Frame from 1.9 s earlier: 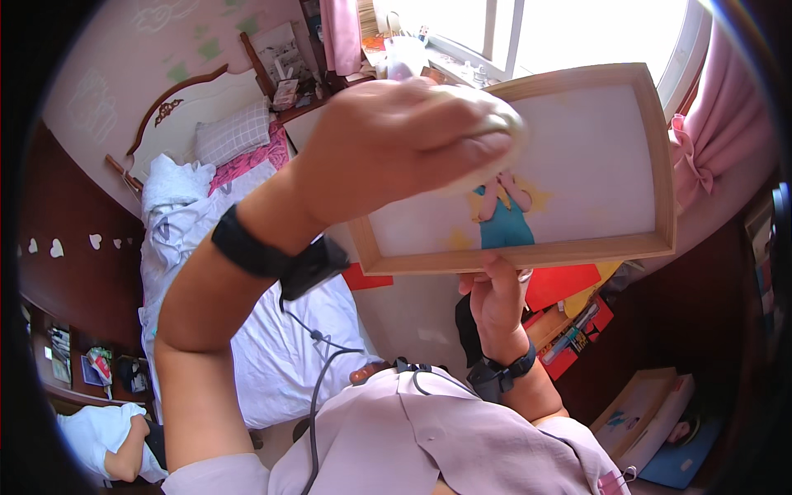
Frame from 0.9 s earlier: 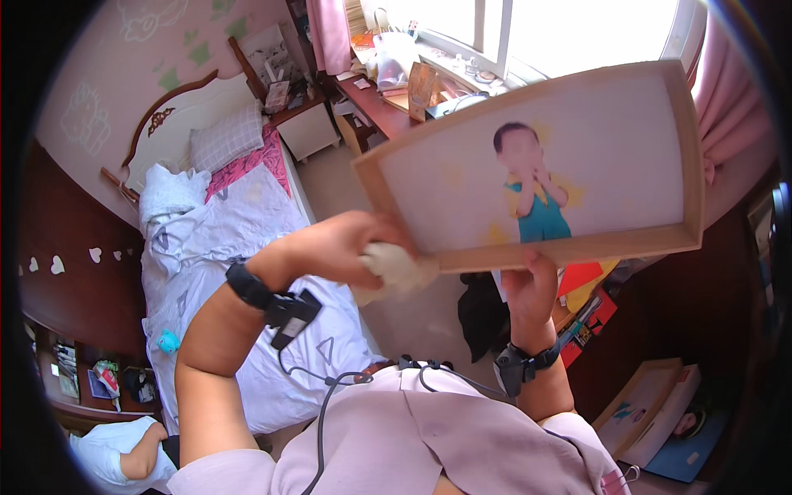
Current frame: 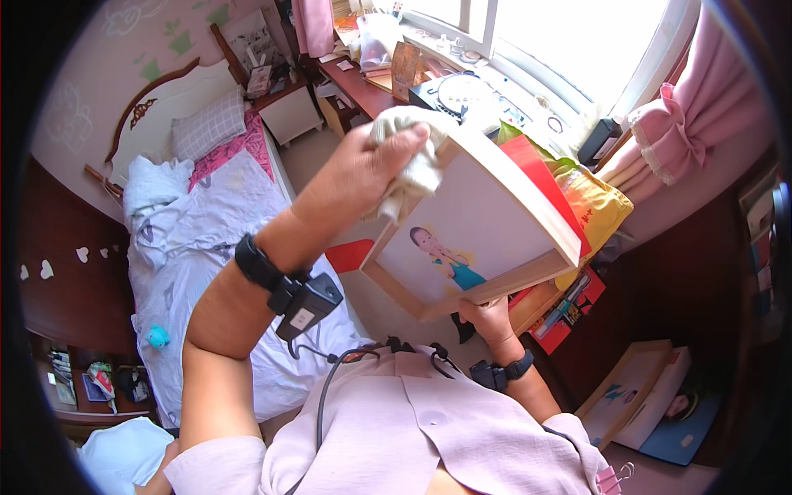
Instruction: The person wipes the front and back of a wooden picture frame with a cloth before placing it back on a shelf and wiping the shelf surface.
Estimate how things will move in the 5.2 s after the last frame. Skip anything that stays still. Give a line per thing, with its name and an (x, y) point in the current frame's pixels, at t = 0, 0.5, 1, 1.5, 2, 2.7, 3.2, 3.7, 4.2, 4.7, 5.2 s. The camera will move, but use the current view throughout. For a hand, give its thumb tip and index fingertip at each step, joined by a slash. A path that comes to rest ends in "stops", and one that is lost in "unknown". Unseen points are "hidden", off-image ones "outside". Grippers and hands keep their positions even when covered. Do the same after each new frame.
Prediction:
wooden picture frame with toddler photo: (464, 233) (433, 243) (433, 233) (470, 183) (462, 197) (528, 238) (573, 250) (563, 256) (616, 255) (617, 259) (609, 251)
pale yellow cloth: (408, 155) (406, 136) (420, 122) (350, 190) (388, 184) (393, 71) (483, 123) (446, 64) (472, 136) (485, 138) (439, 149)
left hand: (426, 132)/(436, 147) (415, 155)/(398, 131) (392, 128)/(406, 116) (349, 205)/(351, 166) (402, 212)/(393, 153) (392, 55)/(396, 53) (491, 159)/(495, 113) (455, 45)/(456, 40) (450, 132)/(471, 122) (498, 159)/(497, 126) (442, 150)/(458, 134)
right hand: (463, 301)/(457, 278) (448, 303)/(445, 278) (456, 275)/(454, 247) (524, 212)/(503, 203) (534, 187)/(484, 170) (502, 237)/(475, 246) (535, 215)/(498, 222) (511, 239)/(479, 258) (551, 225)/(535, 236) (551, 229)/(515, 244) (542, 226)/(493, 223)

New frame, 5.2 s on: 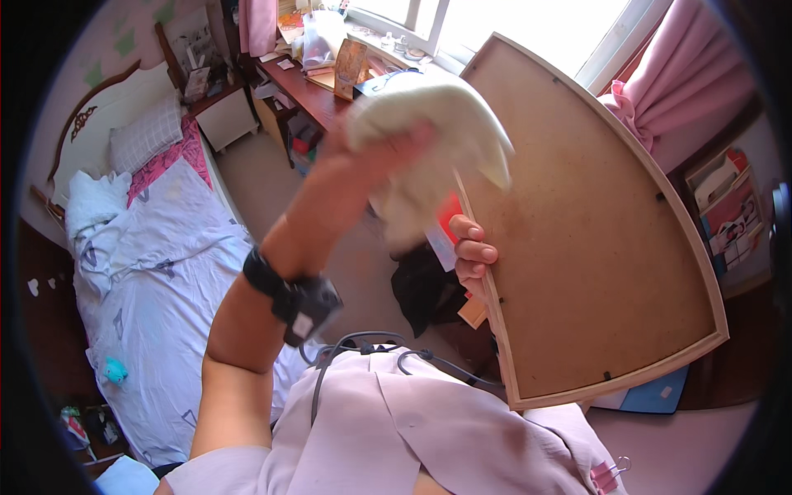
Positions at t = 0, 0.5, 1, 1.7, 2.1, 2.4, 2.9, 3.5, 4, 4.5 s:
wooden picture frame with toddler photo: (584, 235) (567, 235) (561, 240) (518, 242) (553, 199) (536, 239) (491, 247) (465, 150) (468, 151) (582, 191)
pale yellow cloth: (431, 142) (423, 154) (474, 206) (468, 112) (559, 340) (469, 87) (523, 139) (468, 239) (476, 285) (443, 209)
left hand: (438, 143)/(447, 128) (431, 179)/(434, 149) (462, 239)/(487, 192) (491, 129)/(482, 104) (520, 395)/(573, 342) (480, 89)/(467, 62) (542, 169)/(527, 145) (444, 269)/(490, 277) (433, 310)/(470, 328) (432, 249)/(430, 176)
right hand: (517, 216)/(471, 216) (509, 212)/(463, 224) (500, 214)/(455, 223) (473, 220)/(450, 229) (512, 227)/(483, 229) (510, 216)/(482, 214) (479, 217)/(451, 210) (481, 175)/(460, 166) (473, 174)/(440, 169) (530, 175)/(505, 160)

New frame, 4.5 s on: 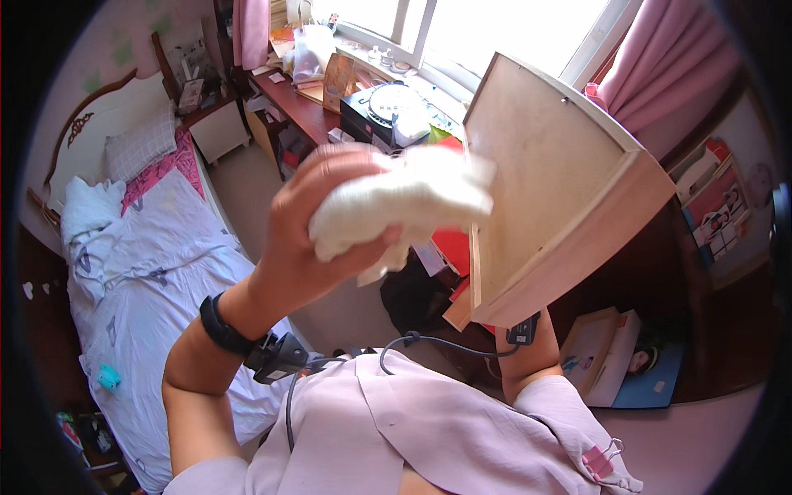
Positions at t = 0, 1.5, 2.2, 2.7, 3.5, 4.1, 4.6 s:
wooden picture frame with toddler photo: (551, 186) (442, 190) (447, 153) (455, 116) (476, 138) (500, 193) (493, 278)
pale yellow cloth: (406, 200) (288, 148) (302, 138) (389, 194) (275, 141) (316, 214) (376, 278)
left hand: (399, 237)/(392, 171) (298, 123)/(330, 113) (276, 101)/(315, 99) (372, 137)/(411, 146) (247, 130)/(275, 118) (293, 178)/(318, 186) (365, 261)/(377, 255)
right hand: (500, 173)/(475, 161) (435, 223)/(388, 224) (532, 266)/(563, 218) (467, 207)/(518, 172) (563, 252)/(583, 215) (514, 301)/(547, 257) (491, 394)/(530, 352)

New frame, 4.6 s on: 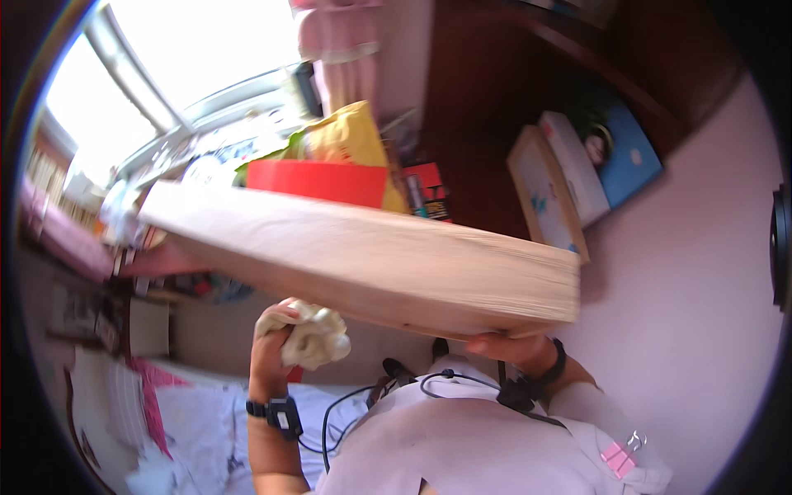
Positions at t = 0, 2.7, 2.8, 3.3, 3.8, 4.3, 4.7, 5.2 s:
wooden picture frame with toddler photo: (365, 266) (521, 197) (520, 198) (512, 200) (520, 207) (534, 210) (540, 213) (534, 210)
pale yellow cloth: (309, 335) (497, 218) (495, 208) (492, 149) (500, 156) (510, 168) (504, 178) (472, 155)
left hand: (290, 334)/(291, 322) (506, 198)/(506, 202) (501, 188)/(502, 192) (517, 127)/(490, 114) (517, 140)/(510, 136) (522, 148)/(514, 140) (508, 143)/(505, 161) (477, 149)/(467, 134)
right hand: (466, 356)/(468, 285) (516, 266)/(539, 262) (520, 272)/(544, 269) (548, 287)/(580, 284) (540, 277)/(583, 275) (550, 279)/(583, 247) (557, 288)/(573, 258) (555, 288)/(579, 248)

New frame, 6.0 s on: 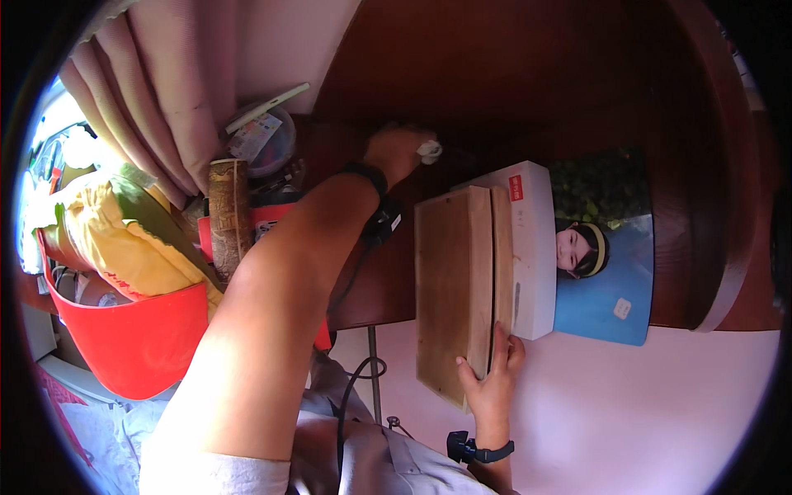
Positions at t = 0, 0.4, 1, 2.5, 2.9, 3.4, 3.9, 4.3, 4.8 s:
pale yellow cloth: (427, 151) (454, 169) (471, 162) (468, 171) (440, 161) (370, 146) (418, 153) (327, 136) (324, 146)
left hand: (411, 155)/(427, 140) (459, 158)/(479, 159) (464, 174)/(476, 177) (460, 176)/(477, 176) (428, 167)/(444, 163) (360, 156)/(373, 150) (416, 164)/(427, 149) (348, 152)/(350, 143) (308, 138)/(296, 126)
right hand: (462, 366)/(502, 330) (459, 374)/(497, 336) (457, 374)/(498, 335) (455, 375)/(498, 338) (462, 348)/(503, 301) (454, 198)/(466, 171) (451, 208)/(464, 169) (455, 206)/(466, 169) (446, 204)/(457, 169)

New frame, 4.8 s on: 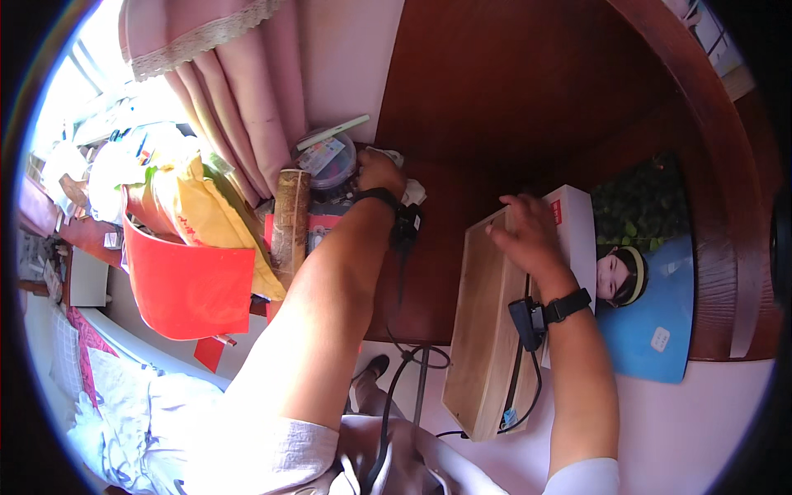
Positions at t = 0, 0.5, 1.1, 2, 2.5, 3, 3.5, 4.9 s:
pale yellow cloth: (398, 176) (418, 183) (401, 186) (442, 207) (448, 201) (427, 334) (434, 284) hidden
left hand: (385, 167)/(375, 156) (415, 180)/(412, 167) (393, 175)/(389, 162) (437, 207)/(450, 193) (437, 218)/(461, 200) (419, 329)/(446, 330) (420, 308)/(446, 288) (411, 180)/(404, 169)
right hand: (497, 230)/(510, 198) (509, 225)/(517, 200) (506, 220)/(514, 195) (504, 220)/(508, 201) (504, 216)/(508, 196) (502, 212)/(507, 191) (506, 222)/(516, 195) (510, 227)/(521, 199)

